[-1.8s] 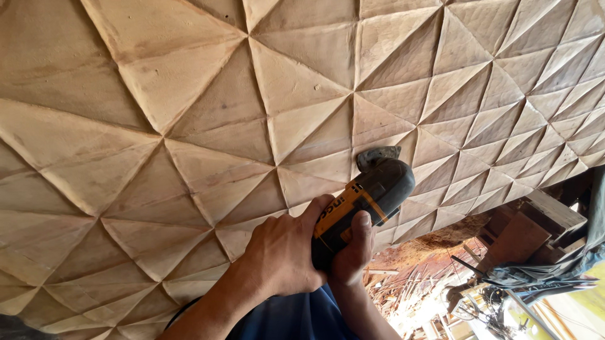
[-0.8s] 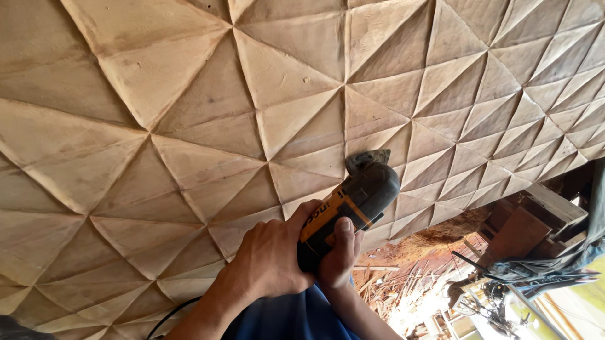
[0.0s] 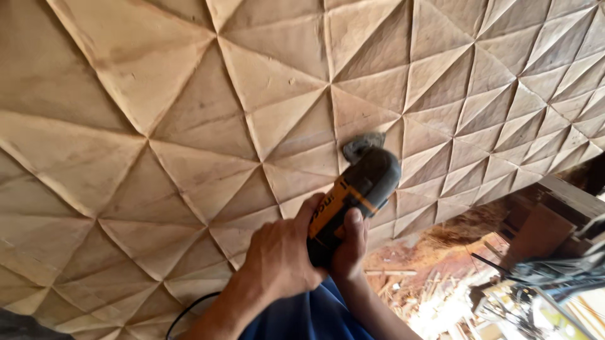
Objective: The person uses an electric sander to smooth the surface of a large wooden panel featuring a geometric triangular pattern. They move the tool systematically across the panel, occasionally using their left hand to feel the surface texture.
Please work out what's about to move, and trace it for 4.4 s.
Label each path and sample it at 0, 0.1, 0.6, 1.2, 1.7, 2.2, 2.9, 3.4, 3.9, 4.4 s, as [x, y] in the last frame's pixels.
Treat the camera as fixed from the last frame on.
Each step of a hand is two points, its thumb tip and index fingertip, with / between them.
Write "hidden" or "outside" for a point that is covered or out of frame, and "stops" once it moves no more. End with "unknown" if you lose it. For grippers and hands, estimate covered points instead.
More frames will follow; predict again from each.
orange and black electric sander: [353, 199] [352, 203] [352, 200] [354, 205] [353, 206] [359, 196] [313, 208] [319, 211] [318, 207] [314, 210]
left hand: [321, 267]/[317, 190] [321, 268]/[316, 192] [318, 260]/[309, 187] [322, 270]/[312, 196] [322, 265]/[312, 197] [319, 270]/[313, 189] [163, 201]/[127, 151] [167, 211]/[125, 160] [167, 214]/[127, 164] [162, 203]/[128, 149]
right hand: [358, 213]/[342, 195] [356, 219]/[337, 196] [327, 204]/[331, 193] [327, 206]/[329, 202] [324, 212]/[325, 205] [334, 199]/[336, 193] [322, 187]/[323, 181] [324, 189]/[327, 185] [322, 189]/[322, 188] [314, 185]/[317, 187]

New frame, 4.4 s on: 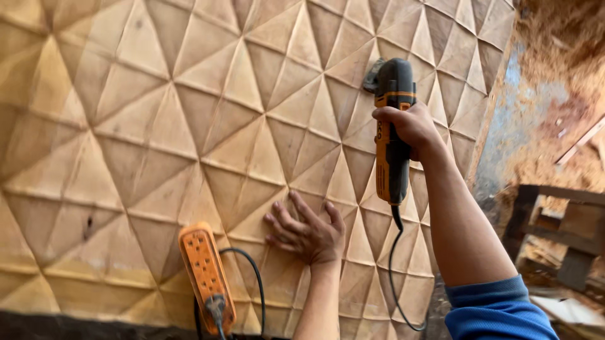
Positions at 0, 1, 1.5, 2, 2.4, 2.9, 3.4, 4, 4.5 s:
orange and black electric sander: [393, 125] [404, 106] [394, 106] [388, 108] [384, 113] [393, 115] [392, 114] [386, 111] [394, 90]
left hand: [326, 202]/[289, 191] [420, 155]/[389, 122] [401, 155]/[372, 112] [382, 161]/[357, 122] [380, 162]/[359, 116] [393, 170]/[369, 127] [388, 170]/[365, 122] [381, 162]/[361, 116] [398, 141]/[374, 106]
right hand: [376, 113]/[381, 115] [386, 102]/[396, 104] [379, 106]/[385, 105] [370, 115]/[373, 114] [368, 111]/[372, 108] [377, 115]/[380, 111] [376, 119]/[380, 114] [369, 104]/[375, 99] [376, 89]/[382, 86]

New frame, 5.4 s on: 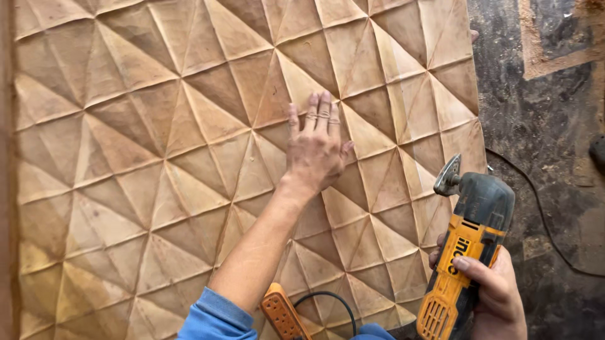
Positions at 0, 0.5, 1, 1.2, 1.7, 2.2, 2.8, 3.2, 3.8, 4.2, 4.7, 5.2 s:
orange and black electric sander: [468, 250] [481, 252] outside outside [399, 289] [365, 151] [281, 136] [287, 140] [293, 125] [298, 109] [287, 113] [295, 137]
left hand: [353, 144]/[333, 103] outside outside outside outside outside/[334, 327] [311, 195]/[261, 136] [327, 190]/[292, 154] [351, 157]/[311, 130] [360, 138]/[329, 116] [347, 161]/[316, 135] [341, 188]/[306, 157]
right hand: [460, 262]/[450, 232] [484, 251]/[481, 224] outside/[447, 332] outside/[441, 337] [388, 281]/[403, 274] [342, 165]/[361, 129] [271, 150]/[285, 104] [273, 155]/[282, 110] [282, 149]/[280, 93] [292, 138]/[286, 78] [271, 141]/[272, 85] [276, 158]/[283, 115]

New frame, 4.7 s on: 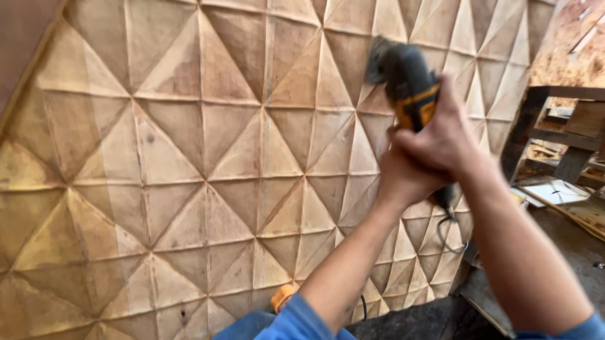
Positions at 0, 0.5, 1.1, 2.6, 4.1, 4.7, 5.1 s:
orange and black electric sander: [417, 111] [403, 134] [396, 149] [404, 126] [382, 142] [391, 141] [387, 157]
left hand: [466, 173]/[415, 138] [430, 192]/[386, 152] [432, 204]/[385, 169] [414, 196]/[376, 134] [391, 193]/[368, 117] [404, 214]/[369, 166] [405, 218]/[371, 166]
right hand: [395, 131]/[426, 81] [380, 147]/[412, 111] [376, 158]/[411, 117] [385, 125]/[422, 99] [382, 117]/[409, 94] [375, 146]/[412, 120] [369, 151]/[408, 122]

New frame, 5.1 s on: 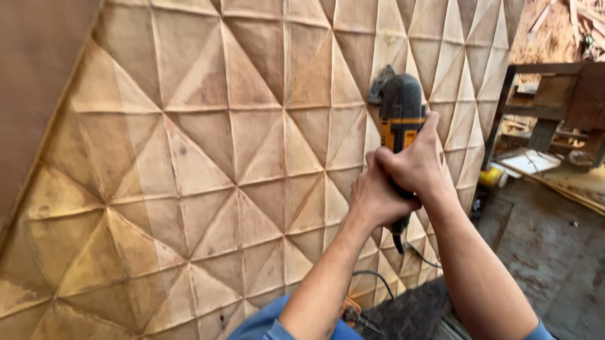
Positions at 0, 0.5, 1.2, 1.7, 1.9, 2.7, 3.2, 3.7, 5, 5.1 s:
orange and black electric sander: [400, 140] [397, 135] [411, 124] [408, 132] [407, 133] [407, 114] [387, 140] [392, 117] [406, 107] [406, 102]
left hand: [424, 193]/[384, 150] [426, 187]/[384, 145] [442, 183]/[394, 146] [433, 173]/[388, 142] [435, 186]/[387, 155] [427, 176]/[383, 138] [395, 200]/[387, 166] [392, 188]/[381, 164] [399, 173]/[395, 145] [401, 168]/[397, 141]
right hand: [383, 136]/[416, 105] [376, 129]/[415, 87] [395, 135]/[426, 104] [387, 130]/[416, 99] [390, 142]/[421, 111] [391, 126]/[417, 103] [378, 144]/[394, 121] [393, 136]/[396, 121] [407, 113]/[411, 102] [405, 109]/[407, 100]

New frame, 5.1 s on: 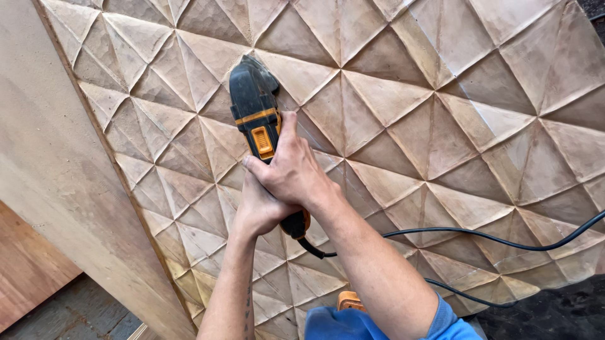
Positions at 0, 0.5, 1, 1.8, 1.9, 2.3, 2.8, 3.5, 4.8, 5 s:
orange and black electric sander: [262, 140] [288, 165] [282, 161] [289, 169] [282, 155] [304, 140] [309, 134] [305, 152] [279, 160] [256, 143]
left hand: [304, 199]/[294, 169] [327, 218]/[317, 189] [328, 218]/[318, 193] [332, 202]/[318, 173] [333, 190]/[319, 164] [349, 191]/[316, 162] [345, 190]/[321, 160] [338, 206]/[317, 171] [298, 226]/[295, 177] [284, 234]/[273, 178]
right hand: [249, 158]/[278, 125] [270, 179]/[298, 137] [272, 189]/[294, 146] [273, 174]/[295, 121] [279, 176]/[302, 125] [292, 167]/[298, 129] [307, 162]/[306, 131] [302, 176]/[302, 143] [282, 172]/[285, 145] [268, 143]/[276, 121]

